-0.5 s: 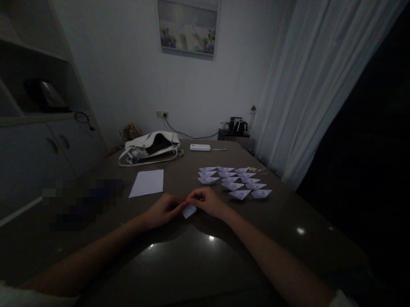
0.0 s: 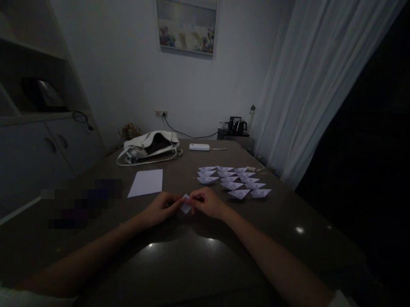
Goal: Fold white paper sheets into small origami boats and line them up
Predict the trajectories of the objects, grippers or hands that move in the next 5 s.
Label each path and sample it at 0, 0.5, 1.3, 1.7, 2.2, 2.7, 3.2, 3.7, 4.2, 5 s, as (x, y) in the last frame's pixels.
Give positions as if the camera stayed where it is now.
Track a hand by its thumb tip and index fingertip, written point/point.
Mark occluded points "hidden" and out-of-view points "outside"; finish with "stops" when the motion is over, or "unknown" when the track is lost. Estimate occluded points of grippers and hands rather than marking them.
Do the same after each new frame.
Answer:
left hand: (187, 201)/(182, 213) (186, 194)/(184, 207) (187, 198)/(187, 207) (188, 200)/(185, 204) (187, 197)/(184, 209) (187, 200)/(186, 202) (186, 197)/(185, 198) stops
right hand: (184, 202)/(191, 211) (185, 200)/(187, 207) (183, 208)/(186, 212) (187, 208)/(189, 210) (185, 209)/(186, 212) (186, 210)/(191, 212) (185, 209)/(190, 214) (184, 212)/(191, 213) (187, 202)/(188, 200) (188, 199)/(188, 199)

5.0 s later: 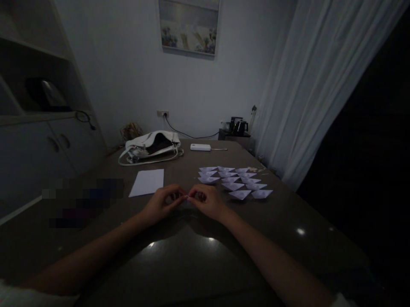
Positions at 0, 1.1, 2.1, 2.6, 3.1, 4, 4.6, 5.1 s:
white origami paper boat: (186, 200) (187, 200) (188, 199) (183, 190) (189, 205) (188, 202) (190, 191) (192, 192)
left hand: (186, 197)/(186, 198) (186, 196)/(185, 197) (185, 194)/(184, 195) (181, 186)/(178, 188) (188, 201)/(187, 201) (187, 195)/(186, 199) (183, 186)/(180, 188) (181, 189)/(186, 193)
right hand: (189, 199)/(189, 199) (188, 197)/(190, 198) (188, 195)/(191, 197) (196, 186)/(199, 188) (191, 199)/(190, 199) (193, 197)/(194, 197) (200, 184)/(202, 185) (199, 184)/(201, 187)

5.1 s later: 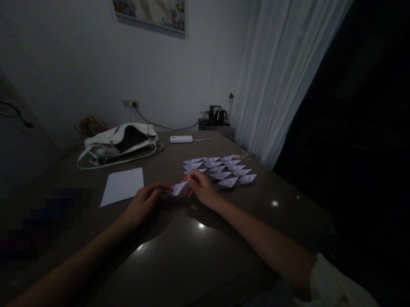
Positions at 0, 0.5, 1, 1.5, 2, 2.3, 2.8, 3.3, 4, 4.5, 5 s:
white origami paper boat: (179, 188) (176, 190) (178, 188) (179, 190) (177, 192) (177, 193) (177, 195) (176, 196) (175, 194) (174, 195) (177, 203)
left hand: (167, 187)/(172, 191) (175, 200)/(173, 197) (174, 196)/(177, 195) (175, 194)/(174, 195) (175, 193)/(173, 192) (176, 195)/(175, 192) (178, 202)/(173, 204) (177, 204)/(175, 206) (177, 200)/(174, 205) (177, 203)/(174, 209) (179, 212)/(181, 217)
right hand: (186, 179)/(189, 181) (186, 181)/(187, 183) (185, 179)/(186, 183) (174, 198)/(174, 185) (175, 194)/(175, 192) (175, 195)/(174, 193) (176, 197)/(176, 196) (175, 199)/(175, 198) (175, 200)/(176, 201) (173, 195)/(178, 208) (171, 205)/(180, 217)

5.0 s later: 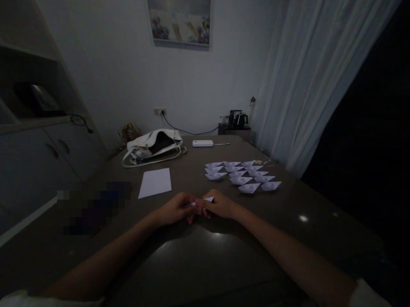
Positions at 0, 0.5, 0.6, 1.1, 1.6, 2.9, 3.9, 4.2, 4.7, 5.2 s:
white origami paper boat: (201, 202) (203, 197) (203, 197) (204, 193) (204, 191) (204, 186) (201, 191) (203, 192) (203, 193) (206, 195)
left hand: (202, 210)/(203, 216) (202, 201)/(198, 212) (202, 200)/(198, 211) (199, 194)/(197, 210) (198, 193)/(196, 208) (197, 191)/(196, 203) (198, 200)/(200, 190) (199, 201)/(205, 188) (199, 200)/(206, 184) (199, 203)/(207, 189)
right hand: (195, 203)/(202, 215) (199, 194)/(208, 208) (200, 191)/(209, 207) (210, 176)/(213, 198) (201, 191)/(204, 201) (207, 180)/(206, 197) (198, 193)/(199, 195) (198, 196)/(199, 199) (197, 196)/(199, 201) (200, 200)/(200, 205)

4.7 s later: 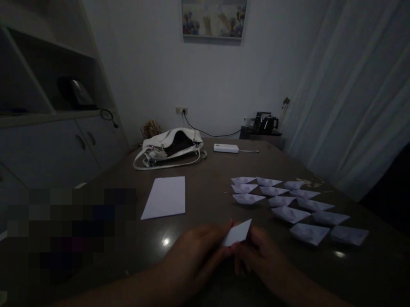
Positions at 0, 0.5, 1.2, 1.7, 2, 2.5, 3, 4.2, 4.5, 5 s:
white origami paper boat: (235, 235) (239, 239) (239, 240) (237, 239) (238, 238) (235, 225) (230, 229) (225, 232) (224, 229) (218, 216)
left hand: (230, 251)/(242, 220) (230, 259)/(242, 229) (231, 257)/(242, 231) (228, 250)/(242, 227) (226, 250)/(240, 229) (220, 234)/(235, 224) (221, 235)/(225, 228) (224, 234)/(223, 206) (226, 234)/(230, 226) (226, 220)/(223, 213)
right hand: (227, 244)/(226, 245) (230, 248)/(227, 251) (230, 253)/(228, 258) (229, 252)/(226, 254) (231, 248)/(225, 252) (236, 224)/(231, 233) (233, 226)/(239, 230) (225, 230)/(226, 230) (225, 227)/(225, 228) (222, 217)/(227, 221)

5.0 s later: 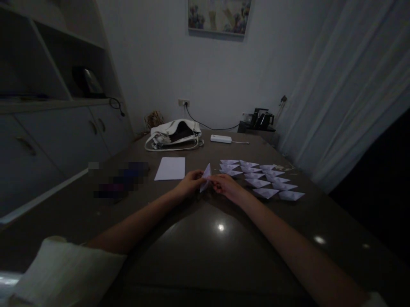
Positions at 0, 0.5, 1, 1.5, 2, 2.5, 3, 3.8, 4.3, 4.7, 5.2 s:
left hand: (210, 179)/(209, 178) (209, 178)/(210, 180) (210, 183)/(211, 180) (208, 179)/(210, 179) (208, 182)/(210, 180) (208, 183)/(208, 180) (205, 180)/(208, 177) (203, 181)/(205, 179) (202, 179)/(207, 180) (204, 182)/(205, 183) (199, 178)/(205, 177)

